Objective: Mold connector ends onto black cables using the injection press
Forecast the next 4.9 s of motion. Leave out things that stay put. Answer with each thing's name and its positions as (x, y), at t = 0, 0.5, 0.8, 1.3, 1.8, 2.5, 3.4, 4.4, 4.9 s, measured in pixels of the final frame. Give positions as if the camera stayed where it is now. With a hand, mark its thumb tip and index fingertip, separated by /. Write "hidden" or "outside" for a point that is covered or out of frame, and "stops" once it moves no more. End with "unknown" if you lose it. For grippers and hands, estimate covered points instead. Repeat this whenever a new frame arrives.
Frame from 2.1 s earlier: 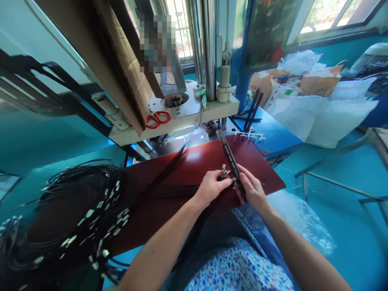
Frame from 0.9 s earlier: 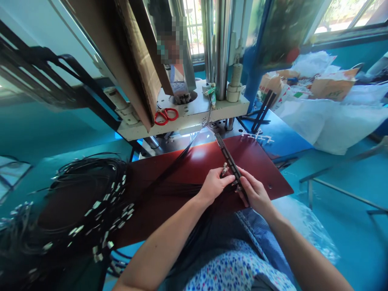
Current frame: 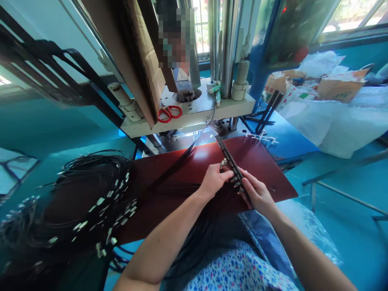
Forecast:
long dark metal fixture bar: (234, 171) (236, 167) (235, 171) (234, 171) (229, 174) (228, 176) (225, 175) (224, 172) (224, 172)
bunch of black cables with connectors: (199, 230) (202, 227) (203, 225) (202, 224) (199, 223) (201, 225) (200, 220) hidden hidden
left hand: (237, 171)/(232, 176) (225, 161)/(222, 167) (233, 165)/(227, 171) (221, 157)/(218, 168) (225, 165)/(216, 174) (213, 164)/(208, 167) (213, 164)/(212, 168) (197, 149)/(195, 149) (192, 148)/(194, 148)
right hand: (242, 178)/(236, 168) (246, 177)/(239, 167) (244, 178)/(236, 168) (244, 179)/(236, 170) (240, 181)/(232, 172) (240, 181)/(231, 173) (233, 182)/(229, 174) unknown

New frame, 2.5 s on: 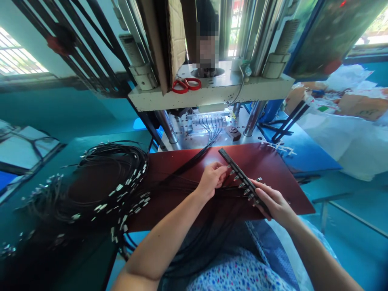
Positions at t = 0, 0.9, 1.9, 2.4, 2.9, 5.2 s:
long dark metal fixture bar: (209, 118) (209, 118) hidden hidden hidden (258, 162)
bunch of black cables with connectors: (185, 167) (185, 167) (185, 171) (183, 171) (203, 155) (72, 105)
left hand: (229, 168)/(223, 170) (227, 168)/(226, 171) (210, 151)/(209, 151) (206, 149)/(208, 150) (221, 142)/(223, 147) outside
right hand: (256, 188)/(245, 179) (247, 188)/(242, 180) unknown

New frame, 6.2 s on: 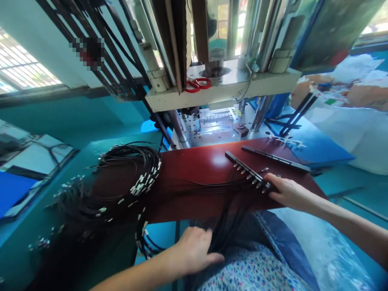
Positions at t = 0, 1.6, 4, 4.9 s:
bunch of black cables with connectors: (223, 226) (222, 158) (225, 158) (226, 159)
left hand: (226, 256)/(216, 245) (225, 132)/(227, 136) (215, 127)/(217, 120) (210, 124)/(211, 115)

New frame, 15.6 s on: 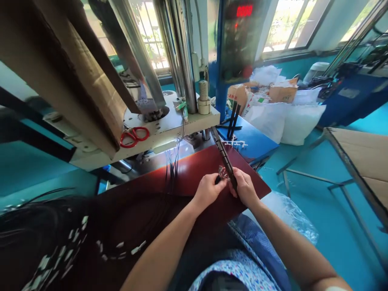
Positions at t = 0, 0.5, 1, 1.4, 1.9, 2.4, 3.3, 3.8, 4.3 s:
long dark metal fixture bar: (226, 160) (223, 160) (219, 160) (224, 161) (217, 161) (221, 161) (219, 163) (221, 160) (219, 161)
bunch of black cables with connectors: (188, 195) (183, 196) (183, 197) (180, 196) (180, 196) (178, 195) stops
left hand: (228, 179)/(226, 186) (226, 177)/(224, 185) (226, 178)/(222, 186) (226, 173)/(223, 177) (227, 176)/(224, 182) (217, 167)/(215, 174) (218, 168)/(219, 173) (214, 161)/(214, 168) (216, 166)/(214, 171)
right hand: (234, 168)/(227, 177) (231, 169)/(226, 178) (227, 171)/(221, 165) (231, 170)/(226, 163) (228, 173)/(222, 165) stops

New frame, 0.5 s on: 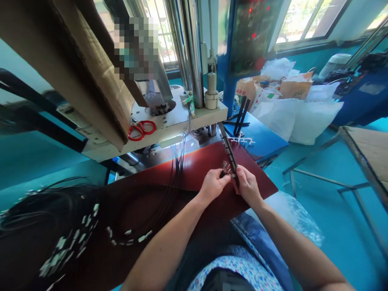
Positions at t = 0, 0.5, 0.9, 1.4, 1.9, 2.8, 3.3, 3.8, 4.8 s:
long dark metal fixture bar: (230, 156) (225, 156) (230, 158) (223, 158) (227, 158) (225, 160) (227, 156) (224, 158) (221, 162)
bunch of black cables with connectors: (188, 191) (188, 192) (185, 191) (184, 191) (183, 189) (183, 188) (182, 185) stops
left hand: (231, 174)/(229, 181) (232, 175)/(227, 183) (232, 169)/(229, 174) (233, 173)/(229, 178) (223, 164)/(221, 170) (224, 164)/(225, 170) (220, 157)/(220, 164) (222, 163)/(219, 167) (217, 159)/(215, 164)
right hand: (237, 166)/(232, 175) (233, 168)/(227, 161) (237, 167)/(232, 159) (233, 170)/(228, 161) (235, 168)/(229, 160) (232, 169)/(227, 161) (235, 167)/(230, 160) (234, 168)/(228, 161) (231, 170)/(226, 163)

